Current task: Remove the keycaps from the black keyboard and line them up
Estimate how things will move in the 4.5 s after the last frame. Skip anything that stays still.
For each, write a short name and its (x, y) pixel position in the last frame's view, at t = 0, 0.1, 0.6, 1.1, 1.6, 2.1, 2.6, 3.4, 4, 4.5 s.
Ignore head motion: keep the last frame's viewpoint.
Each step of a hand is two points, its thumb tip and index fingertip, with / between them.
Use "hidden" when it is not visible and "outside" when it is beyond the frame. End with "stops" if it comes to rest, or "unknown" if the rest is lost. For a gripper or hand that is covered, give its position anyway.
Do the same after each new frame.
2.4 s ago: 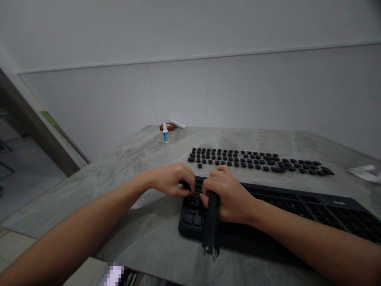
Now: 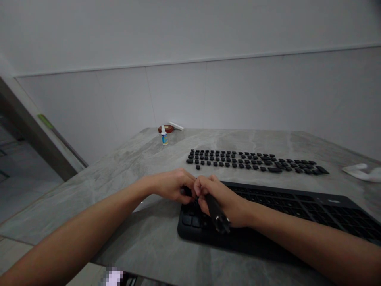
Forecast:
black keycap puller: (215, 212) (215, 214) (223, 212) (210, 207) (196, 185) (194, 179) (196, 176) (189, 174) stops
left hand: (189, 199)/(196, 202) (189, 199)/(197, 202) (193, 199)/(192, 203) (195, 197)/(191, 201) (195, 198)/(198, 198) (192, 201)/(192, 201) (193, 202)/(195, 205) (190, 211)/(196, 210) (188, 202)/(192, 206) (185, 201)/(191, 203)
right hand: (206, 205)/(199, 197) (205, 206)/(198, 199) (208, 218)/(206, 216) (203, 213)/(208, 210) (199, 197)/(200, 198) (200, 197)/(194, 195) (199, 195)/(196, 191) (193, 190)/(192, 188) stops

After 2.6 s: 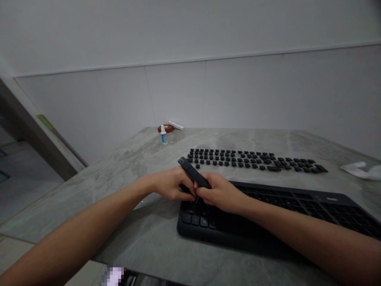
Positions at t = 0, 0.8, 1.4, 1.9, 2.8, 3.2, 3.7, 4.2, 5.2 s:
black keycap puller: (195, 175) (189, 174) (189, 172) (189, 172) (204, 162) (202, 173) (203, 173) (202, 175) (205, 168)
long black keycap: (190, 205) (194, 205) (194, 201) (193, 200) (191, 188) (191, 184) (188, 187) (193, 197) (194, 188)
left hand: (193, 201)/(195, 203) (190, 209)/(196, 208) (188, 201)/(192, 205) (185, 200)/(190, 202) (190, 198)/(195, 193) (195, 193)/(192, 184) (187, 196)/(185, 196) (191, 202)/(193, 206) (196, 194)/(193, 194)
right hand: (198, 194)/(196, 190) (193, 189)/(192, 187) (192, 188)/(191, 186) (192, 190)/(192, 189) (203, 180)/(201, 178) (199, 184)/(200, 188) (207, 184)/(214, 190) (208, 186)/(214, 191) (203, 180)/(207, 187)

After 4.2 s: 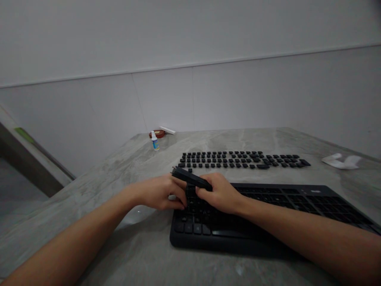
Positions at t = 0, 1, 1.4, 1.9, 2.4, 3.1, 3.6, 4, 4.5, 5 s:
black keycap puller: (193, 180) (195, 173) (200, 164) (203, 176) (189, 176) (188, 178) (183, 180) (182, 180) (180, 179) (183, 183)
long black keycap: (185, 203) (186, 194) (187, 195) (186, 196) (185, 199) (184, 201) (184, 200) (184, 199) stops
left hand: (183, 208)/(186, 213) (188, 200)/(186, 200) (187, 202)/(192, 197) (187, 202)/(184, 200) (185, 204)/(190, 204) (185, 200)/(187, 204) (182, 201)/(187, 204) (181, 195)/(181, 196) (182, 194)/(180, 196) (180, 197)/(174, 192)
right hand: (199, 191)/(206, 195) (194, 185)/(198, 192) (196, 176)/(204, 190) (189, 192)/(195, 199) (185, 191)/(195, 204) (182, 194)/(194, 207) (185, 196)/(191, 203) (185, 196)/(187, 200) (182, 197)/(182, 196) (188, 198)/(188, 199)

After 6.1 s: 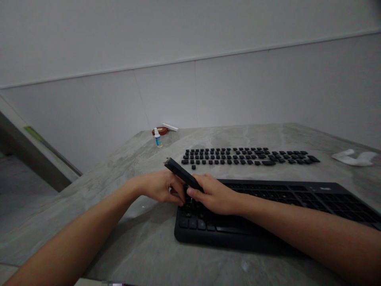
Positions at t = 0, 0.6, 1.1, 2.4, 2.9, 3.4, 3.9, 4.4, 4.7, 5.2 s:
black keycap puller: (185, 176) (179, 174) (179, 173) (207, 184) (195, 210) (197, 197) (208, 190) (217, 173) (221, 169) (221, 171)
long black keycap: (188, 202) (188, 202) (186, 202) (197, 198) (185, 186) (186, 186) (203, 183) stops
left hand: (181, 205)/(183, 208) (177, 208)/(184, 209) (178, 206)/(185, 207) (193, 203)/(194, 205) (182, 189)/(189, 184) (185, 192)/(188, 189) (203, 193)/(210, 187) (206, 187)/(208, 184) stops
right hand: (187, 191)/(188, 195) (180, 189)/(185, 193) (180, 186)/(182, 191) (215, 191)/(218, 193) (208, 206)/(198, 204) (212, 197)/(202, 192) (220, 190)/(210, 187) (212, 181)/(211, 184) (211, 179)/(213, 185) (212, 179)/(215, 186)

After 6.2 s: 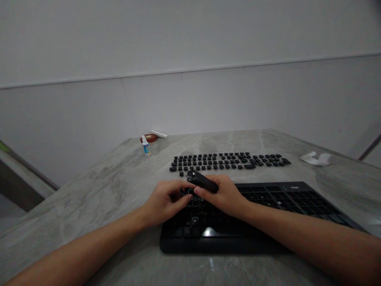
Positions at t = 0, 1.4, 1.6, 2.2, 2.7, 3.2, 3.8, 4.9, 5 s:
black keycap puller: (202, 182) (198, 181) (199, 179) (204, 172) (203, 175) stops
left hand: (189, 196)/(194, 190) (188, 191)/(195, 189) (187, 191)/(194, 190) (187, 187)/(192, 188) stops
right hand: (197, 190)/(201, 196) (195, 189)/(201, 194) (194, 188)/(200, 193) (193, 189)/(197, 190) (194, 187)/(197, 196) (195, 186)/(201, 196) (194, 189)/(193, 191) (195, 189)/(201, 197) (195, 189)/(200, 196)

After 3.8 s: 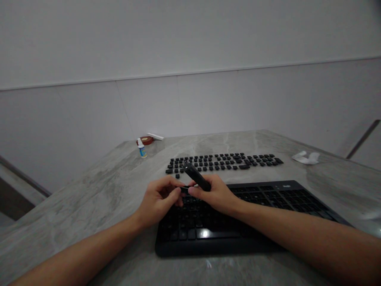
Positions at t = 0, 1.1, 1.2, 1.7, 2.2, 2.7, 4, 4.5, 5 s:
left hand: (181, 188)/(184, 189) (183, 190)/(187, 187) (182, 189)/(186, 186) (182, 189)/(187, 185) (183, 188)/(188, 183) (184, 188)/(189, 183) (182, 189)/(190, 181) (182, 192)/(190, 187) (184, 192)/(188, 188)
right hand: (189, 191)/(188, 193) (190, 191)/(196, 198) (190, 191)/(195, 198) (191, 187)/(196, 194) (192, 186)/(196, 192) (192, 186)/(196, 191) (192, 186)/(197, 192) (193, 189)/(196, 193) (191, 191)/(191, 192)

